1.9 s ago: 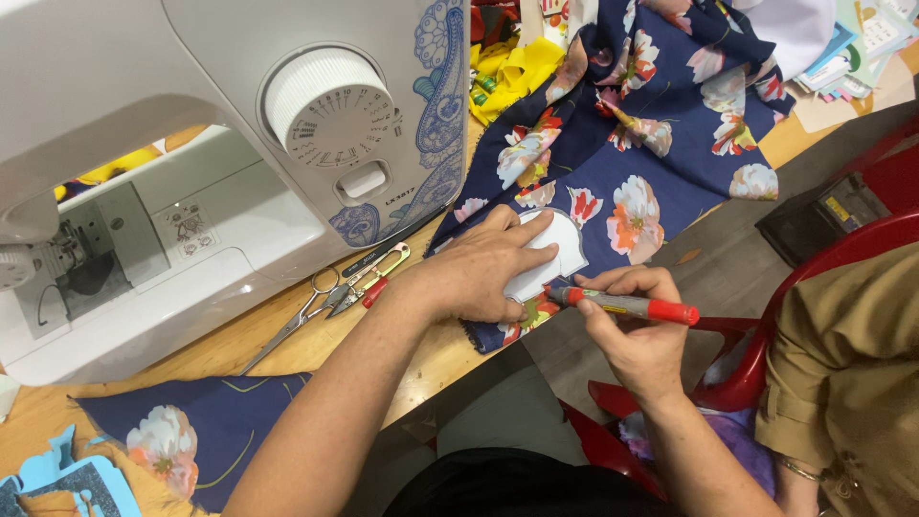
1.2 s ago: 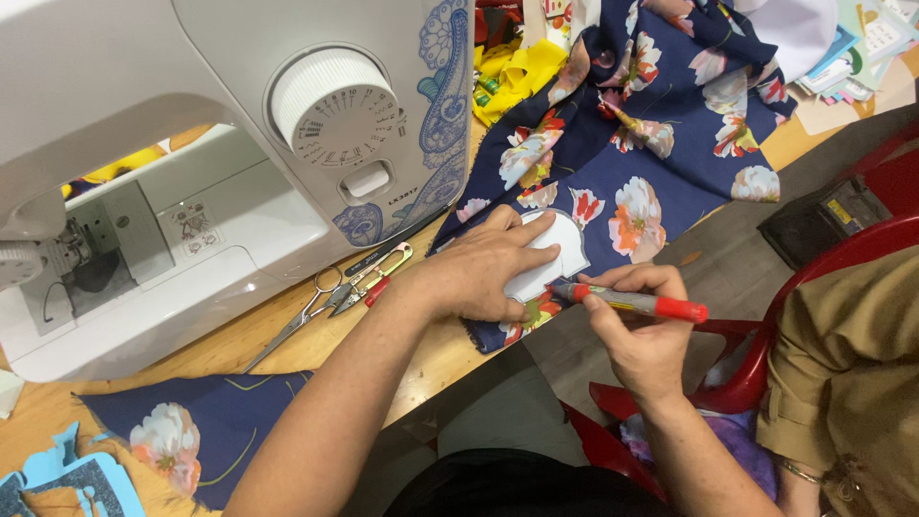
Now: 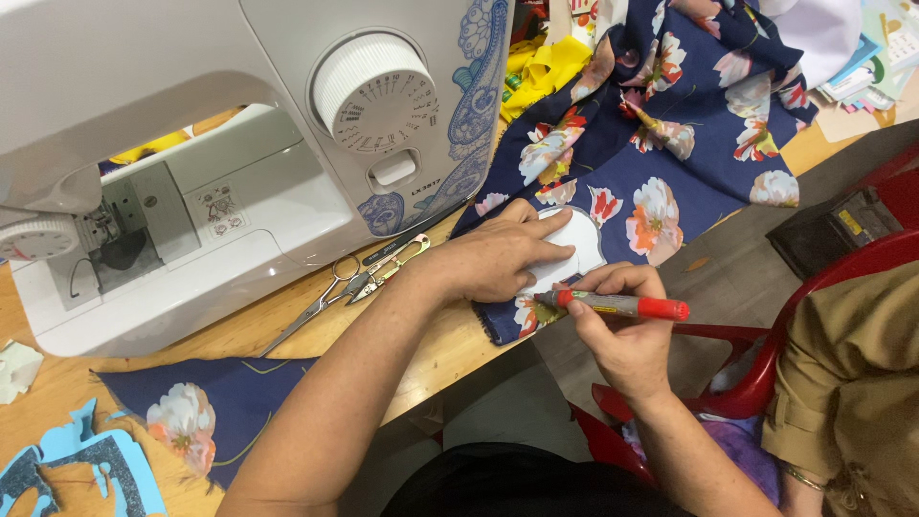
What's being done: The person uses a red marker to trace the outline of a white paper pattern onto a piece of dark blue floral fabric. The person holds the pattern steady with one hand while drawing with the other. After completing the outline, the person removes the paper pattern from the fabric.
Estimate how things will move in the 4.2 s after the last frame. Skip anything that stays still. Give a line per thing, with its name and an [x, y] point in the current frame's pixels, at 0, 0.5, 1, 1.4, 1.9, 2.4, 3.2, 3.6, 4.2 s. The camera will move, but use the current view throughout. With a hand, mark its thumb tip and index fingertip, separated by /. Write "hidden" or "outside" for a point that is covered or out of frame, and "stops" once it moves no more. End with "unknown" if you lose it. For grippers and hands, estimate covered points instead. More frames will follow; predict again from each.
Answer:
red marker: [613, 303] [606, 302] [595, 304] [607, 307] [609, 308] [624, 306] [591, 294] [580, 297] [577, 297]
left hand: [532, 281]/[572, 257] [518, 293]/[568, 263] [520, 286]/[567, 264] [519, 287]/[567, 263] [519, 287]/[566, 263] [525, 300]/[565, 265] [512, 272]/[563, 256] [504, 279]/[554, 251] [496, 299]/[544, 262]
right hand: [569, 301]/[606, 292] [561, 299]/[597, 289] [557, 303]/[592, 292] [566, 304]/[599, 296] [567, 305]/[601, 296] [580, 302]/[617, 294] [550, 297]/[584, 286] [537, 303]/[568, 289] [532, 304]/[563, 287]

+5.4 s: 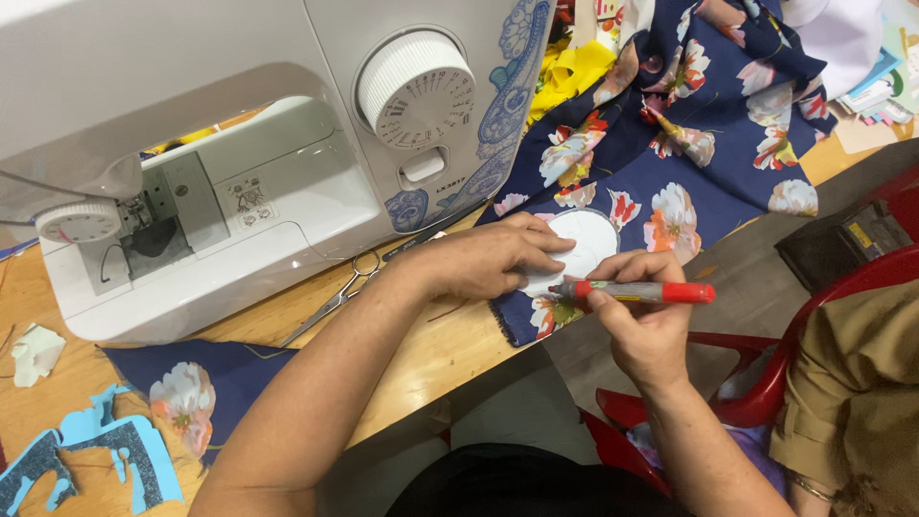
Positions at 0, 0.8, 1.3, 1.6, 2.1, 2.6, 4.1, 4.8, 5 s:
red marker: [633, 290] [612, 293] [596, 296] [612, 297] [613, 295] [609, 296] [604, 287] [576, 291] [576, 291]
left hand: [522, 284]/[562, 270] [524, 282]/[557, 275] [523, 285]/[558, 277] [525, 283]/[560, 276] [525, 285]/[559, 276] [524, 284]/[559, 276] [522, 282]/[557, 272] [512, 276]/[548, 278] [513, 277]/[543, 281]
right hand: [589, 292]/[624, 284] [570, 301]/[602, 288] [555, 309]/[584, 290] [570, 303]/[602, 289] [572, 301]/[602, 288] [567, 303]/[598, 289] [561, 295]/[593, 279] [532, 303]/[560, 286] [534, 304]/[561, 287]

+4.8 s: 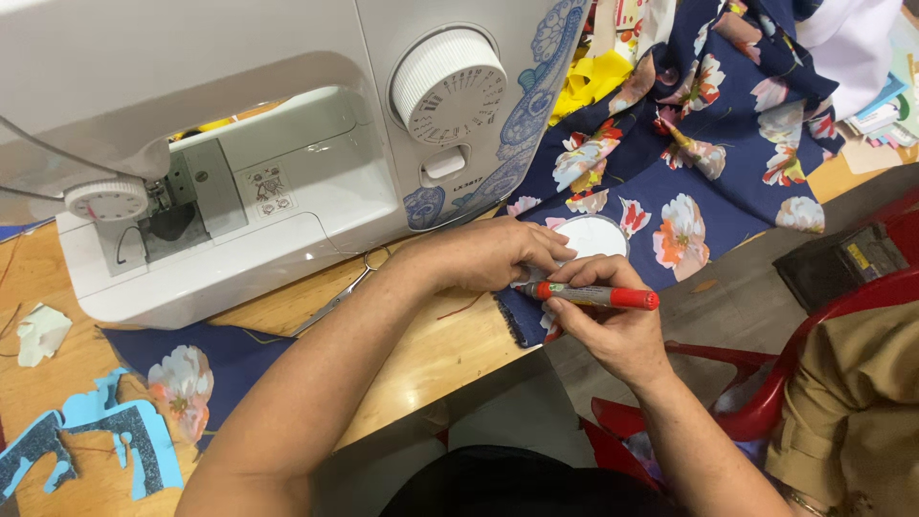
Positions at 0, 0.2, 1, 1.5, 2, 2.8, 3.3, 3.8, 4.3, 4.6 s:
red marker: [587, 294] [587, 295] [590, 292] [596, 293] [609, 297] [609, 293] [586, 291] [600, 291] [588, 292] [590, 293]
left hand: [522, 277]/[558, 281] [524, 279]/[553, 284] [519, 280]/[556, 283] [516, 282]/[554, 281] [521, 285]/[558, 284] [518, 283]/[554, 282] [520, 280]/[556, 283] [515, 283]/[549, 285] [510, 304]/[548, 290] [510, 306]/[552, 287]
right hand: [543, 305]/[571, 289] [545, 306]/[572, 290] [542, 305]/[571, 289] [543, 305]/[575, 290] [565, 304]/[598, 291] [561, 301]/[594, 288] [538, 305]/[568, 288] [546, 303]/[581, 288] [540, 306]/[572, 292] [540, 305]/[571, 290]

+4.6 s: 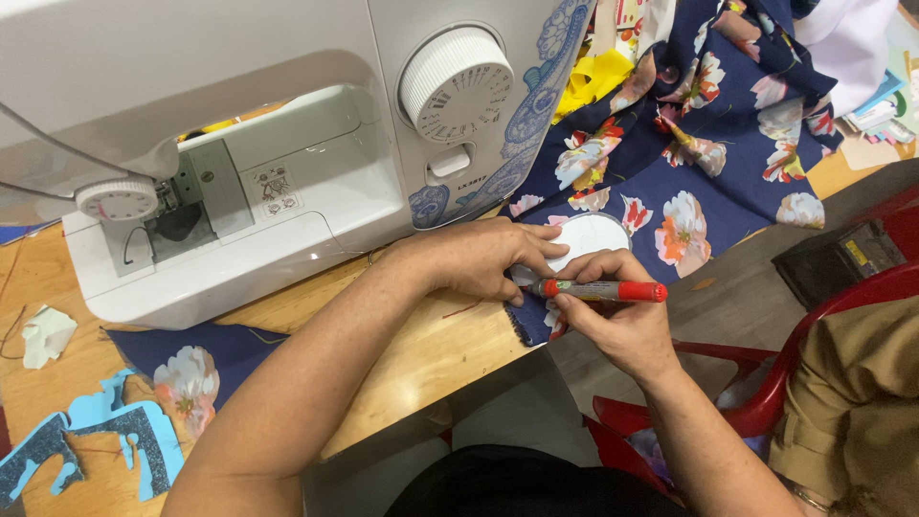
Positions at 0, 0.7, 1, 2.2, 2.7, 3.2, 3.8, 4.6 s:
red marker: [595, 289] [608, 293] [616, 297] [651, 271] [642, 258] [560, 231] [562, 231] [554, 235]
left hand: [514, 303]/[557, 284] [516, 304]/[557, 280] [516, 304]/[558, 279] [527, 301]/[552, 290] [600, 334]/[566, 289] [606, 342]/[573, 301] [610, 338]/[571, 307] [597, 336]/[570, 313]
right hand: [545, 302]/[575, 287] [564, 303]/[596, 290] [572, 305]/[605, 292] [616, 271]/[647, 259] [612, 262]/[637, 244] [537, 264]/[547, 232] [537, 259]/[549, 232] [533, 267]/[542, 240]

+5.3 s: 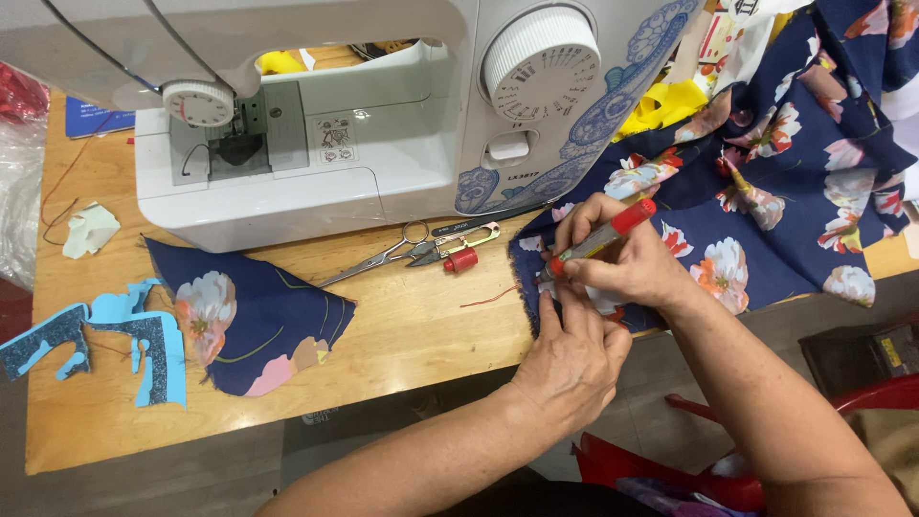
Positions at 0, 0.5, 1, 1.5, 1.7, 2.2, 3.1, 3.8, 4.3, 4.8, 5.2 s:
red marker: [599, 240] [619, 224] [606, 237] [607, 238] [606, 237] [608, 238] [619, 243] [620, 243] [615, 249] [621, 243] [646, 228]
left hand: [613, 364]/[591, 327] [610, 365]/[601, 325] [614, 364]/[603, 321] [612, 361]/[604, 324] [611, 360]/[604, 324] [611, 361]/[604, 321] [612, 360]/[603, 324] [612, 357]/[603, 321] [608, 359]/[610, 317] [610, 360]/[606, 321] [612, 359]/[603, 324]
right hand: [564, 264]/[582, 242] [583, 241]/[606, 217] [575, 257]/[596, 235] [576, 259]/[595, 237] [576, 258]/[595, 236] [577, 259]/[598, 236] [585, 254]/[608, 237] [583, 254]/[606, 238] [582, 261]/[606, 243] [585, 251]/[610, 238] [607, 232]/[639, 219]

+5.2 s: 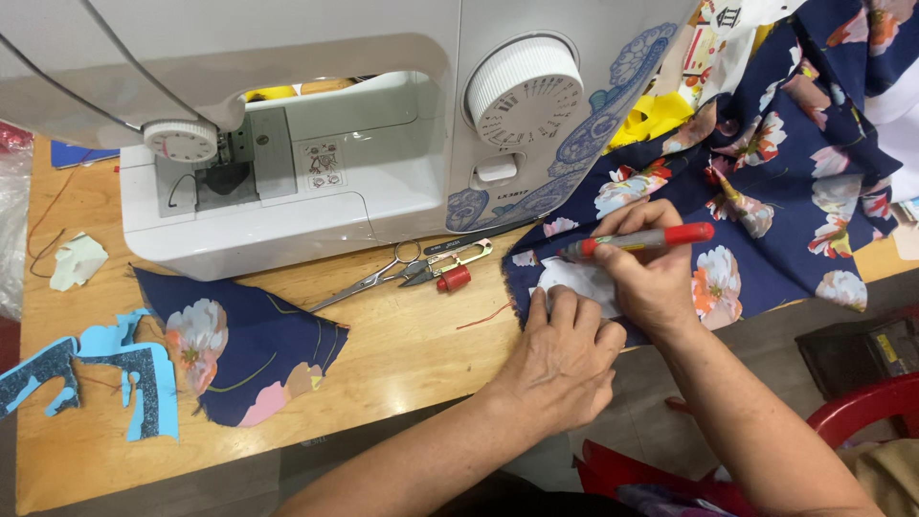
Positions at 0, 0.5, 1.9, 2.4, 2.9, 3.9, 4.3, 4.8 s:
red marker: [636, 241] [614, 250] [616, 250] [653, 240] [738, 294] [759, 295] [739, 263] [792, 278]
white paper pattern: [592, 281] [592, 281] [592, 281] [592, 281] [606, 284] [664, 335] [470, 372] [396, 319]
left hand: [608, 373]/[597, 338] [610, 378]/[601, 328] [613, 369]/[600, 323] [604, 356]/[591, 318] [573, 304]/[545, 248] [610, 325]/[602, 342] [434, 373]/[415, 367] [356, 333]/[330, 280]
right hand: [598, 246]/[629, 233] [582, 258]/[607, 245] [582, 261]/[603, 247] [635, 251]/[633, 218] [707, 293]/[719, 274] [701, 304]/[741, 276] [695, 292]/[722, 259] [736, 293]/[774, 272]

